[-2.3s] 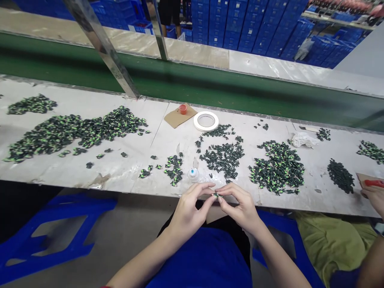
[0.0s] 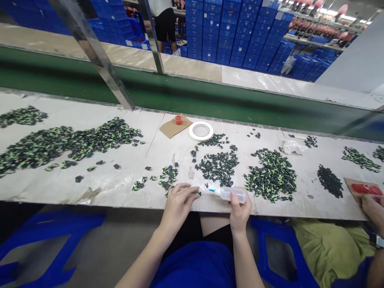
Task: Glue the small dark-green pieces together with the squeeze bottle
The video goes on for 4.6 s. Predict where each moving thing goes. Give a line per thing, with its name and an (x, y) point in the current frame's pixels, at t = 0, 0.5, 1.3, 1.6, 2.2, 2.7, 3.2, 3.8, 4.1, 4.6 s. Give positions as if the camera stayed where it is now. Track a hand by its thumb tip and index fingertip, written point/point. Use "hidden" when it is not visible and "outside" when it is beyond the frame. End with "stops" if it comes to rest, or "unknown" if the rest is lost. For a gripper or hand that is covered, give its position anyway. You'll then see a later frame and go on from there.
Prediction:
clear squeeze bottle with blue tip: (231, 194) (219, 194) (218, 193) (218, 194) (230, 186) (193, 178) stops
small black and green piece: (199, 194) (199, 193) (199, 192) (199, 192) (200, 192) (173, 192) (191, 195) (205, 195) (210, 193) (214, 195)
small dark-green piece: hidden hidden hidden hidden hidden hidden hidden (208, 194) (212, 192) (217, 195)
left hand: (195, 193)/(199, 189) (196, 193)/(197, 190) (195, 192)/(198, 191) (195, 192)/(198, 191) (198, 193)/(200, 191) (170, 193)/(172, 193) (188, 198)/(192, 195) (203, 199)/(208, 194) (208, 197)/(212, 192) (212, 198)/(215, 184)
right hand: (232, 191)/(231, 195) (219, 190)/(224, 201) (219, 190)/(222, 199) (220, 189)/(223, 199) (229, 188)/(232, 187) (195, 186)/(200, 171) (208, 185)/(207, 187) (209, 195)/(209, 198) (214, 196)/(211, 199) (222, 200)/(223, 182)

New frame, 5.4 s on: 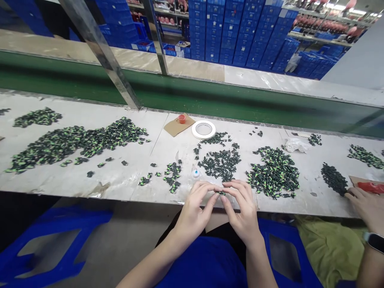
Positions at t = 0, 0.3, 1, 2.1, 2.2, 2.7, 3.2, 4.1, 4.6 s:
clear squeeze bottle with blue tip: (196, 174) (196, 174) (196, 174) (196, 177) (199, 177) (236, 190) (225, 191) (225, 192) (215, 175)
left hand: (216, 193)/(222, 192) (217, 196)/(223, 196) (224, 196)/(227, 192) (176, 162)/(185, 166) (179, 161)/(185, 166) (202, 189)/(206, 188) (203, 186)/(204, 185) (203, 187)/(204, 186) (198, 186)/(203, 187)
right hand: (225, 197)/(220, 191) (226, 195)/(225, 191) (228, 199)/(225, 191) (192, 182)/(198, 173) (195, 183)/(201, 176) (236, 191)/(233, 190) (226, 190)/(227, 197) (228, 188)/(229, 199) (208, 179)/(218, 171)

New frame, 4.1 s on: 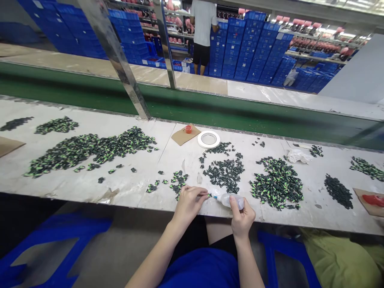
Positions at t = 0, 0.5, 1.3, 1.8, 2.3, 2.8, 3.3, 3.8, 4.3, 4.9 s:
clear squeeze bottle with blue tip: (230, 201) (220, 184) (205, 181) (205, 181) (205, 181) (205, 181) (205, 181) (205, 182) (232, 188) (245, 196)
small black and green piece: (209, 195) (207, 196) (200, 196) (210, 196) (215, 198) (222, 199) (265, 198) hidden hidden hidden
small dark-green piece: hidden hidden hidden (213, 195) (217, 197) (225, 199) hidden hidden hidden hidden
left hand: (207, 196)/(208, 195) (202, 195)/(207, 196) (196, 198)/(199, 195) (205, 199)/(211, 196) (213, 200)/(216, 197) (220, 202)/(224, 201) (203, 200)/(206, 191) (182, 185)/(188, 189) (182, 182)/(184, 187) (199, 186)/(202, 185)
right hand: (232, 197)/(233, 209) (213, 188)/(223, 180) (223, 184)/(217, 185) (214, 197)/(209, 196) (220, 202)/(217, 197) (225, 203)/(225, 199) (257, 192)/(254, 191) (201, 190)/(207, 178) (226, 197)/(231, 190) (248, 194)/(243, 194)

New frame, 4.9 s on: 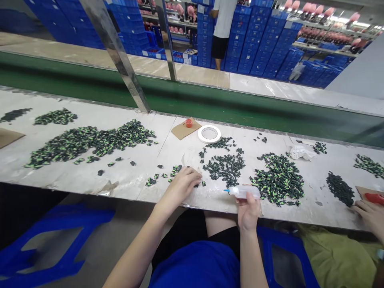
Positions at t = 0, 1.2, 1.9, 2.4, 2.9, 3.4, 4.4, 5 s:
clear squeeze bottle with blue tip: (245, 192) (224, 187) (225, 187) (236, 188) (204, 184) stops
small black and green piece: (197, 185) (205, 185) (205, 185) (204, 185) (177, 176) (203, 203) (214, 201) (217, 198)
left hand: (199, 180)/(202, 180) (203, 184)/(205, 186) (203, 185)/(205, 186) (203, 185)/(206, 186) (176, 176)/(176, 176) (198, 204)/(201, 202) (211, 201)/(215, 199) (214, 200)/(217, 196)
right hand: (248, 190)/(243, 189) (223, 184)/(225, 191) (224, 185)/(225, 191) (233, 187)/(236, 190) (197, 190)/(209, 176) (234, 191)/(231, 192) (228, 188)/(227, 191) (225, 195)/(222, 193)

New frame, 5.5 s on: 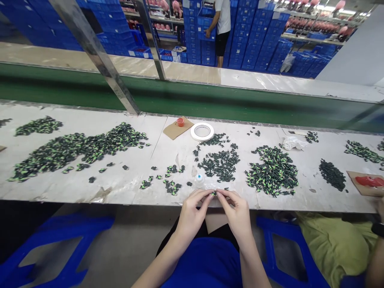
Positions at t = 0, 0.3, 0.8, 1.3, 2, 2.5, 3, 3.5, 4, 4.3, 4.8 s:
clear squeeze bottle with blue tip: (199, 178) (199, 178) (199, 178) (199, 178) (199, 178) (199, 178) (206, 179) (226, 184) (219, 186) (216, 185) (215, 184)
small black and green piece: (214, 194) (215, 194) (217, 198) (215, 202) (208, 215) hidden hidden hidden hidden hidden hidden
small dark-green piece: (217, 192) (216, 192) (218, 198) (217, 202) (210, 214) hidden hidden hidden hidden hidden hidden
left hand: (211, 195)/(216, 193) (212, 196)/(216, 194) (215, 201)/(215, 194) (213, 203)/(204, 198) (202, 214)/(201, 213) (185, 186)/(192, 185) (190, 181)/(194, 182) (196, 182)/(198, 186) (195, 182)/(198, 180) stops
right hand: (218, 194)/(214, 192) (219, 196)/(213, 193) (222, 202)/(218, 189) (219, 204)/(214, 197) (211, 217)/(210, 219) (236, 185)/(242, 176) (201, 185)/(207, 177) (223, 188)/(230, 183) (219, 183)/(221, 188) stops

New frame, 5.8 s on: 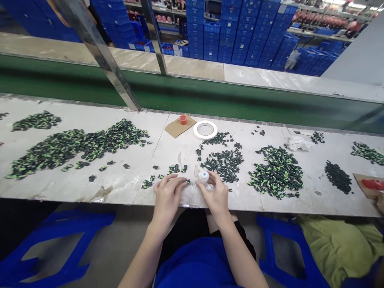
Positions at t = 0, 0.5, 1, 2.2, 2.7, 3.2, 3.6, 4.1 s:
clear squeeze bottle with blue tip: (203, 178) (202, 175) (202, 175) (202, 175) (202, 175) (202, 175) (202, 175) (224, 182)
small black and green piece: (188, 182) (194, 190) (213, 194) (217, 197) (217, 197) (236, 189) hidden hidden
small dark-green piece: (230, 190) (229, 189) (216, 193) (220, 197) (218, 197) (238, 189) hidden hidden
left hand: (184, 181)/(188, 181) (190, 194)/(192, 191) (208, 196)/(214, 193) (215, 198)/(218, 196) (215, 199)/(219, 196) (207, 197)/(209, 188) (186, 184)/(190, 186) (195, 185)/(197, 182)
right hand: (198, 181)/(206, 171) (231, 188)/(230, 190) (219, 195)/(216, 188) (221, 200)/(219, 199) (221, 201)/(218, 202) (240, 193)/(239, 192) (202, 186)/(210, 172) (220, 186)/(225, 183)

